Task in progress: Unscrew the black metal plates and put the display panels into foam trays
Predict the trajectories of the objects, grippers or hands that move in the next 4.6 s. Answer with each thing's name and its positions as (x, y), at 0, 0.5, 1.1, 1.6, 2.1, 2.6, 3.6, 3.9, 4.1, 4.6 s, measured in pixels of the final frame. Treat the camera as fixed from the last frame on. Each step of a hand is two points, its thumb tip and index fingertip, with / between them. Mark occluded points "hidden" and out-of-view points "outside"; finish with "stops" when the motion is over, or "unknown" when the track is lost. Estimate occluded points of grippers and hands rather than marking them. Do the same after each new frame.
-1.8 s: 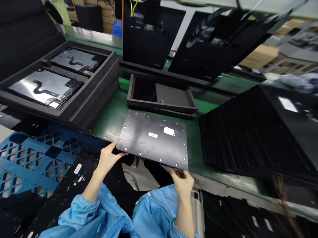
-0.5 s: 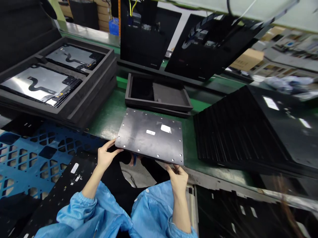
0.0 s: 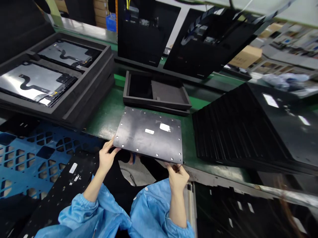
thin metal hand tool: hidden hidden (189, 171) (185, 167) (184, 169) (185, 171) (188, 171) (188, 171) (188, 170) (181, 166)
left hand: (119, 147)/(117, 141) (119, 147)/(117, 140) (119, 148)/(115, 135) (118, 147)/(115, 136) (119, 146)/(115, 135) (119, 146)/(116, 136) (120, 148)/(114, 133) (120, 148)/(114, 133) (120, 147)/(113, 132) (118, 147)/(114, 137)
right hand: (165, 161)/(169, 166) (166, 163)/(170, 161) (170, 163)/(177, 158) (168, 162)/(169, 161) (168, 162)/(171, 159) (169, 163)/(172, 160) (170, 162)/(176, 156) (170, 162)/(175, 156) (170, 162)/(176, 156) (168, 162)/(173, 163)

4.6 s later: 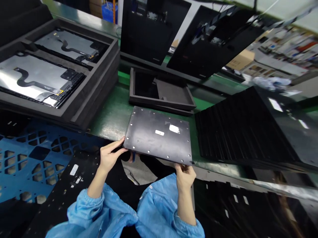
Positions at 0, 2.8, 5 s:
black metal plate with one label: hidden outside (20, 237)
thin metal hand tool: (188, 166) hidden (130, 185)
left hand: (126, 148)/(122, 139) (18, 228)/outside unknown

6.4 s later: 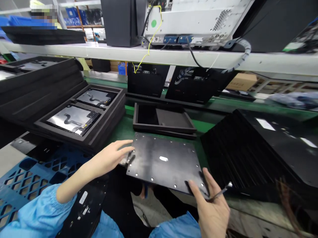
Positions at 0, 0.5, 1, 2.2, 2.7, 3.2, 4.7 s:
black metal plate with one label: (164, 163) (161, 161) (158, 159) (162, 158) (162, 158) (162, 158) (165, 148)
thin metal hand tool: (220, 193) (194, 185) (183, 184) hidden (176, 198) (184, 198) hidden
left hand: (127, 156)/(137, 149) (140, 140)/(137, 130) (136, 138)/(138, 132) (172, 142)/(166, 140) (172, 141)/(166, 141) (173, 142)/(167, 140) (167, 161)/(184, 162)
right hand: (191, 178)/(202, 171) (182, 176)/(193, 166) (181, 177)/(191, 164) unknown

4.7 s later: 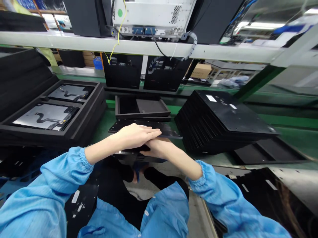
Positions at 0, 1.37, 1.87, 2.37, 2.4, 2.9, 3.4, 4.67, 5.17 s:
black metal plate with one label: (145, 129) (143, 140) stops
display panel with ribbon cable: (142, 155) hidden hidden (136, 103) (136, 103) (128, 106) stops
thin metal hand tool: hidden hidden hidden (146, 94) (146, 94) (147, 93) (173, 131) hidden hidden
left hand: (147, 138)/(160, 135) (150, 161)/(159, 155) (150, 158)/(150, 142) (152, 159)/(151, 141) (152, 159)/(151, 141) (152, 158)/(149, 140) (128, 144)/(134, 141) (122, 117)/(123, 123) unknown

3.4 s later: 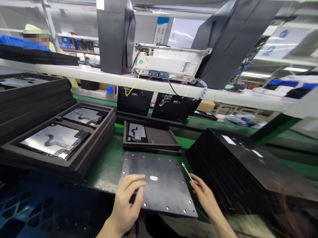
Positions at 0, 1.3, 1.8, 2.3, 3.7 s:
thin metal hand tool: (187, 172) hidden hidden hidden (194, 184)
left hand: (139, 189)/(147, 185) (131, 147)/(131, 153) unknown
right hand: (190, 179)/(189, 174) (176, 158)/(169, 158) (174, 157)/(169, 159) (186, 172)/(174, 165) (198, 193)/(179, 182)

